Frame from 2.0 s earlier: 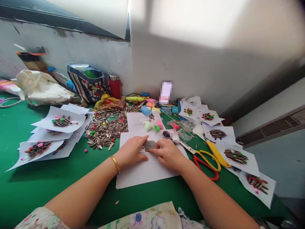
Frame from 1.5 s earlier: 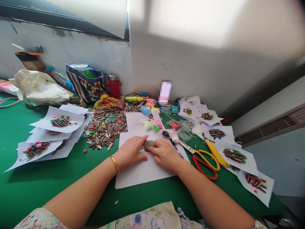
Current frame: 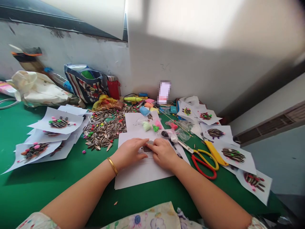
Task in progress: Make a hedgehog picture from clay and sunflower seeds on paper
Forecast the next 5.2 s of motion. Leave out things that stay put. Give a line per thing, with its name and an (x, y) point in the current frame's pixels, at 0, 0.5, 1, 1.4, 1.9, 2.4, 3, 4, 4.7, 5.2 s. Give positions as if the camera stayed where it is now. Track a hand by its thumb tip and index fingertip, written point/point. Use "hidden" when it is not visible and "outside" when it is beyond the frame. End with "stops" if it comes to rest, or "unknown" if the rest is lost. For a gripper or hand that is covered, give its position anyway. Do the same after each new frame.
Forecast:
handful of sunflower seeds: hidden hidden hidden hidden (114, 119) (102, 118) (127, 137) (140, 151) (140, 153) (130, 138)
left hand: (144, 154)/(150, 140) (146, 150)/(149, 140) (140, 140)/(143, 137) (123, 132)/(118, 129) (118, 122)/(117, 123) (104, 113)/(104, 115) (130, 129)/(128, 131) (146, 138)/(146, 147) (148, 142)/(146, 152) (134, 129)/(134, 134)
right hand: (154, 152)/(145, 144) (157, 150)/(149, 143) (162, 145)/(155, 138) (161, 146)/(155, 137) (161, 146)/(154, 138) (161, 146)/(154, 138) (160, 146)/(155, 140) (146, 146)/(145, 148) (151, 145)/(146, 144) (154, 143)/(152, 141)

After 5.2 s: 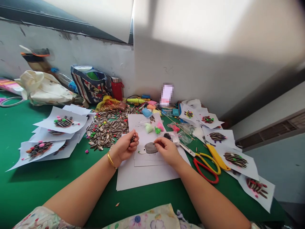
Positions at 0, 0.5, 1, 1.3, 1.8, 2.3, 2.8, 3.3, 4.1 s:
handful of sunflower seeds: (133, 139) (135, 141) (135, 142) (135, 142) (135, 142) (139, 148) (142, 152) (143, 154) (133, 141)
striped sunflower seed: (154, 144) (154, 145) (147, 148) (147, 148) (147, 149) hidden hidden hidden (147, 150)
left hand: (136, 130)/(136, 136) (139, 132)/(139, 138) (139, 132)/(139, 138) (139, 132)/(139, 138) (139, 132)/(140, 138) (146, 141)/(146, 143) (149, 142)/(147, 148) (150, 143)/(150, 151) (137, 132)/(137, 136)
right hand: (157, 145)/(154, 143) (156, 147)/(154, 146) (150, 147)/(147, 149) (150, 147)/(148, 149) (150, 147)/(148, 150) (152, 145)/(148, 142) (148, 149)/(145, 148) (154, 143)/(153, 147) (157, 143)/(152, 141)

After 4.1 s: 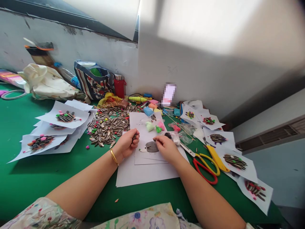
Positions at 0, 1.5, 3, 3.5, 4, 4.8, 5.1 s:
handful of sunflower seeds: (134, 138) (135, 139) (124, 131) (135, 138) (142, 147) hidden hidden
striped sunflower seed: (154, 140) (148, 147) (149, 147) (149, 147) hidden hidden hidden
left hand: (139, 130)/(138, 134) (139, 131)/(139, 134) (126, 125)/(128, 124) (139, 132)/(141, 132) (149, 140)/(149, 142) (144, 135)/(143, 138) (144, 135)/(143, 138)
right hand: (158, 142)/(153, 140) (152, 144)/(147, 146) (153, 142)/(149, 138) (152, 143)/(148, 138) (154, 141)/(153, 144) (154, 147)/(153, 149) (153, 148)/(152, 149)

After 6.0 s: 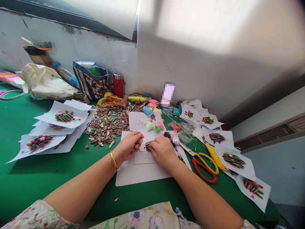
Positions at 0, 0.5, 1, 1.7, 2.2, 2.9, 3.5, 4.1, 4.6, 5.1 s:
handful of sunflower seeds: hidden hidden hidden (128, 138) (116, 133) (130, 139) (141, 154) hidden hidden hidden
left hand: (143, 134)/(143, 138) (144, 134)/(143, 138) (143, 133)/(142, 138) (132, 126)/(135, 131) (116, 123)/(116, 123) (134, 130)/(135, 131) (152, 143)/(150, 148) (152, 141)/(147, 145) (146, 138)/(145, 142) (140, 144)/(146, 142)
right hand: (151, 146)/(152, 149) (151, 147)/(152, 149) (150, 146)/(151, 147) (154, 142)/(149, 138) (155, 142)/(150, 138) (155, 143)/(150, 139) (150, 146)/(147, 146) (154, 142)/(154, 144) (152, 140)/(151, 140) (150, 141)/(148, 143)

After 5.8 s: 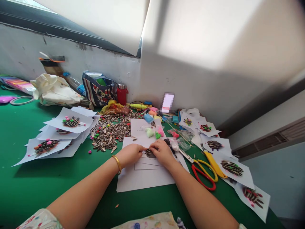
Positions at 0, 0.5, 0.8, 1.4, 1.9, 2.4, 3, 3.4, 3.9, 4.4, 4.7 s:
left hand: (141, 153)/(148, 150) (141, 153)/(147, 150) (143, 149)/(148, 145) (143, 148)/(147, 144) (144, 150)/(148, 147) (143, 150)/(148, 148) (143, 151)/(148, 148) (145, 142)/(146, 144) (144, 137)/(152, 147) (150, 143)/(152, 151) (146, 144)/(148, 140)
right hand: (151, 148)/(149, 149) (151, 148)/(149, 150) (154, 146)/(152, 145) (155, 145)/(154, 147) (153, 147)/(151, 148) (152, 147)/(150, 148) (152, 147)/(150, 149) (159, 146)/(154, 144) (153, 150)/(149, 150) (155, 148)/(153, 150) (156, 147)/(155, 148)

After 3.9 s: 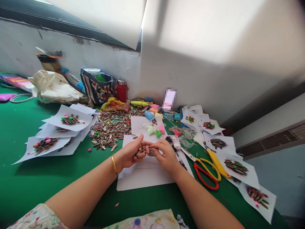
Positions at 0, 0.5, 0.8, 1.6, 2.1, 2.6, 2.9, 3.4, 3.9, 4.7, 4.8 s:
striped sunflower seed: hidden (152, 147) (154, 146) (155, 144) (152, 144) (153, 149) (151, 152) stops
left hand: (144, 135)/(153, 145) (150, 142)/(153, 149) (146, 142)/(148, 138) (142, 132)/(140, 135) (152, 144)/(149, 147) (149, 143)/(148, 149) (146, 147)/(144, 149) (147, 153)/(144, 153) (148, 153)/(145, 152) (147, 138)/(147, 147) (144, 134)/(150, 145)
right hand: (153, 148)/(150, 148) (156, 146)/(154, 149) (157, 145)/(155, 147) (158, 145)/(157, 143) (154, 148)/(154, 144) (155, 150)/(153, 151) (155, 153)/(153, 155) stops

